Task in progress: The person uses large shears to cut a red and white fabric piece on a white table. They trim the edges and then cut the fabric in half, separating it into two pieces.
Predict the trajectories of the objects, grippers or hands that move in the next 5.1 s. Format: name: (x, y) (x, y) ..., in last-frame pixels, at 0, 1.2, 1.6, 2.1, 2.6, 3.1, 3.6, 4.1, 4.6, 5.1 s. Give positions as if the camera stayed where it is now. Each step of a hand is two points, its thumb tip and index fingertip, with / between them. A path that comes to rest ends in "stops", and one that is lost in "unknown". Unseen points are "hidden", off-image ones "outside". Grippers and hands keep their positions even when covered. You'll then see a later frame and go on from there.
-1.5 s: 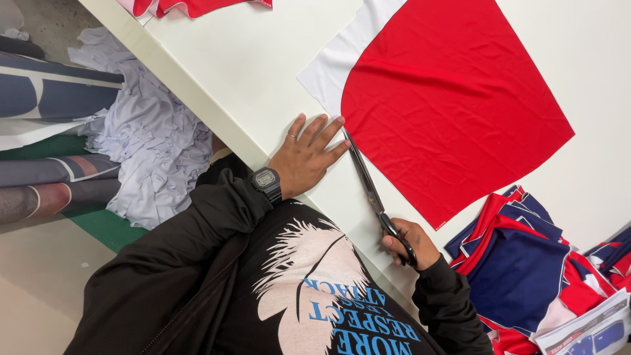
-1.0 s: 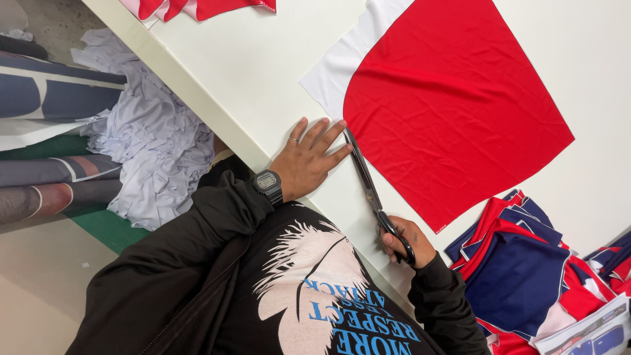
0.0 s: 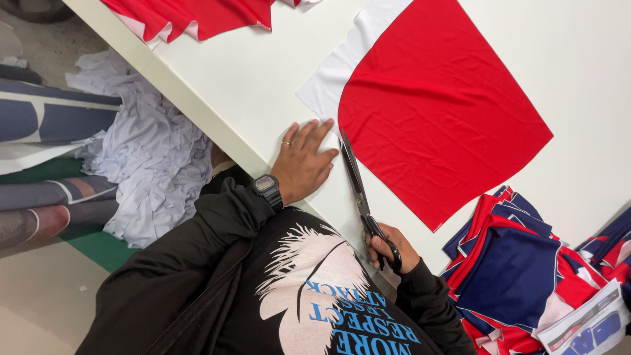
large black-handled shears: (364, 210) (363, 188) (360, 232) (363, 240) (357, 226) (358, 219) (357, 219) (353, 218) (348, 209) (344, 210)
white fabric strip: (331, 75) (384, 68) (378, 61) (387, 68) (374, 77) (366, 79) (368, 78) stops
left hand: (330, 166)/(334, 153) (342, 139)/(340, 134) (330, 139)/(336, 128) (358, 157)/(359, 152) (339, 152)/(339, 147) (337, 153)/(337, 148) (338, 157)/(337, 152) (334, 156)/(333, 153) stops
right hand: (373, 237)/(371, 246) (354, 181)/(352, 194) (360, 265)/(356, 271) (367, 281)/(362, 285) (358, 260)/(357, 266) (358, 247)/(356, 255) (356, 249)/(357, 258) (354, 249)/(349, 259) (347, 236)/(343, 250) (342, 237)/(336, 250)

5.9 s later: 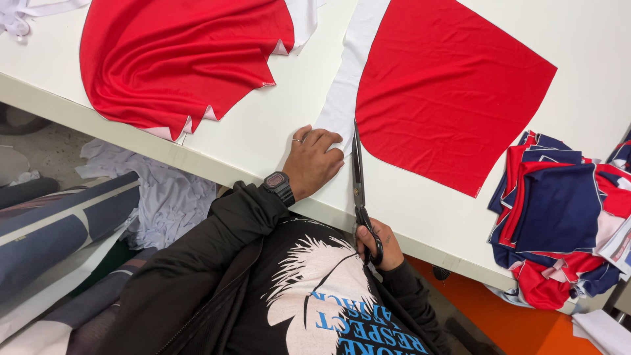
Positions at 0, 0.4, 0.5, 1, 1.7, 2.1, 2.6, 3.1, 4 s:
large black-handled shears: (360, 197) (361, 194) (361, 194) (359, 191) (358, 183) (358, 185) (362, 172) (362, 164) (357, 154)
white fabric strip: (348, 75) (353, 71) (354, 71) (355, 70) (359, 65) (374, 47) (381, 41) (379, 45) (377, 39)
left hand: (340, 163)/(335, 162) (340, 166)/(337, 163) (341, 166)/(338, 163) (342, 166)/(340, 162) (344, 166)/(342, 161) (310, 106)/(310, 86) (349, 119)/(356, 101) (349, 119)/(356, 100) (345, 107)/(354, 89)
right hand: (361, 225)/(359, 238) (361, 222)/(358, 235) (361, 221)/(358, 234) (357, 219)/(353, 232) (353, 209)/(350, 224) (357, 213)/(349, 226) (355, 198)/(347, 213) (356, 188)/(350, 207) (349, 178)/(340, 196)

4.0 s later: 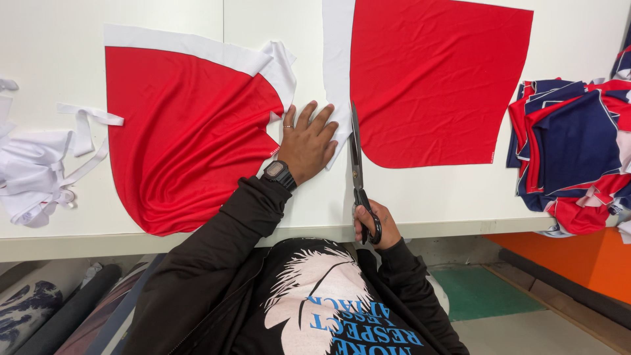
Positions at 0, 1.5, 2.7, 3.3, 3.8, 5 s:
large black-handled shears: (358, 178) (349, 158) (354, 134) (352, 122) (350, 122) (348, 104)
white fabric strip: (337, 77) (334, 70) (338, 65) (340, 63) (338, 65) (334, 65)
left hand: (332, 144)/(333, 125) (331, 141)/(331, 122) (329, 91)/(332, 70) stops
right hand: (359, 205)/(357, 219) (346, 180)/(346, 199) (352, 158)/(348, 178) (348, 144)/(345, 165) (346, 144)/(344, 166) (348, 119)/(341, 143)

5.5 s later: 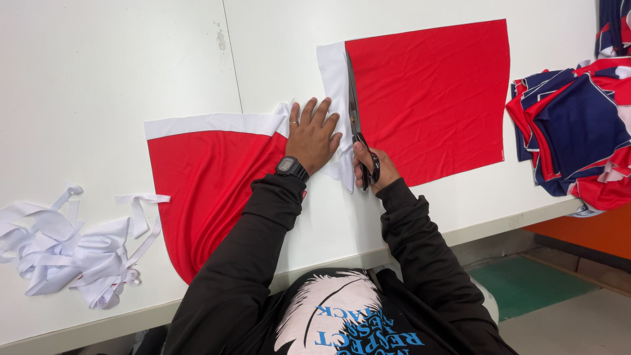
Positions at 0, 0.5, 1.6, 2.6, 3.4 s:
large black-handled shears: (356, 128) (355, 125) (383, 154) (409, 135) (439, 116)
left hand: (338, 135)/(335, 116) (338, 134)/(335, 115) (346, 139)/(332, 119) (274, 250)/(265, 244) (238, 171)/(218, 157)
right hand: (358, 143)/(357, 164) (355, 142)/(356, 161) (390, 181)/(379, 192) (399, 169)/(406, 166) (418, 150)/(436, 139)

